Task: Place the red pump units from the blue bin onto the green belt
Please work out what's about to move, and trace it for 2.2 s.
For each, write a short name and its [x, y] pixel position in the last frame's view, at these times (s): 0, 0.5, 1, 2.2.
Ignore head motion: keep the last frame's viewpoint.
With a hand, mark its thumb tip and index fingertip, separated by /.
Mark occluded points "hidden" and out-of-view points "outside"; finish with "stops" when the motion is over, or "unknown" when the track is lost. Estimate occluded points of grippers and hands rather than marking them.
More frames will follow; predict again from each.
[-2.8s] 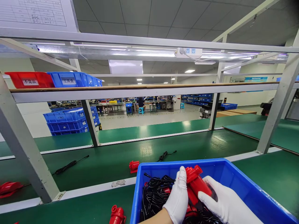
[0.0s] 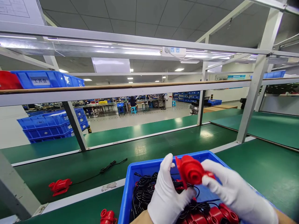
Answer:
red pump with black cord: [192, 170] [189, 116] [175, 151] [156, 158]
left hand: [190, 191]/[170, 159] [188, 200]/[192, 195] [185, 197]/[182, 186] [191, 186]/[184, 167]
right hand: [202, 174]/[201, 178] [187, 116]/[196, 117] [171, 145]/[175, 145] [186, 160]/[198, 180]

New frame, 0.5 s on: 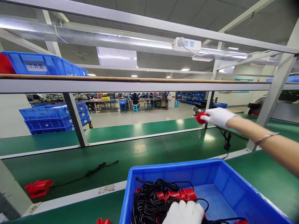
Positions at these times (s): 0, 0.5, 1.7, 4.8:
red pump with black cord: [202, 118] [181, 154] [165, 166] [165, 166]
red pump with black cord: hidden hidden [200, 188] [195, 152]
left hand: [199, 218]/[202, 210] [197, 215]/[192, 198] [215, 210]/[200, 180] outside
right hand: [200, 117]/[209, 119] [177, 149]/[181, 148] [205, 172]/[220, 200] [198, 157]/[204, 160]

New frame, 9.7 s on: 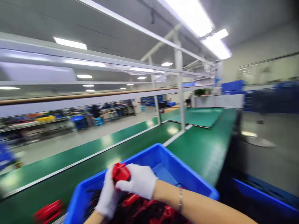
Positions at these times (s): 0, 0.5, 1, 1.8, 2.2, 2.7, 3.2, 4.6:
red pump with black cord: [121, 174] [69, 190] [71, 188] [69, 150] outside stops
red pump with black cord: hidden hidden hidden hidden hidden [118, 187] [112, 163] [139, 110]
left hand: [111, 164]/[119, 168] [100, 165]/[110, 175] [98, 188]/[102, 179] [116, 198]/[119, 184] [116, 197]/[119, 185] [114, 191]/[117, 191] [116, 167]/[118, 162] [114, 175]/[108, 162]
right hand: [115, 188]/[123, 178] [117, 196]/[117, 170] [108, 186]/[118, 191] [119, 152]/[123, 150] [119, 152]/[123, 151] [129, 188]/[139, 183] [128, 149]/[136, 160] [141, 110]/[147, 110]

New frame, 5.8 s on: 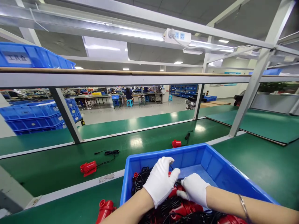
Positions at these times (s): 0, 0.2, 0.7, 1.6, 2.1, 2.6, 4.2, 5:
red pump with black cord: [180, 192] [188, 191] [193, 174] hidden hidden [211, 137] [188, 136] [169, 145]
left hand: [176, 170]/[175, 163] [175, 169]/[174, 164] [173, 149]/[184, 159] [168, 147]/[183, 155] [204, 193]/[179, 152] [186, 161]/[183, 156] [174, 155]/[175, 154] [157, 140]/[162, 145]
right hand: [179, 191]/[187, 190] [182, 177]/[190, 181] [187, 150]/[190, 166] [186, 183]/[183, 173] [199, 179]/[197, 181] [213, 148]/[201, 150] [188, 136]/[191, 136] [162, 182]/[165, 177]

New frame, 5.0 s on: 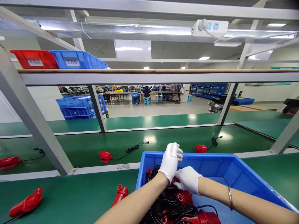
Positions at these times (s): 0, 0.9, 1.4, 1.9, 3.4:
red pump with black cord: [176, 181] [202, 161] [206, 168] [206, 172] [250, 93]
left hand: [175, 140]/[179, 146] [198, 156]/[199, 157] [213, 188]/[200, 150] [211, 190]/[206, 160] [190, 160]/[186, 145]
right hand: [175, 184]/[178, 180] [208, 159]/[209, 163] [211, 179]/[208, 164] [210, 184]/[205, 158] [253, 92]/[260, 97]

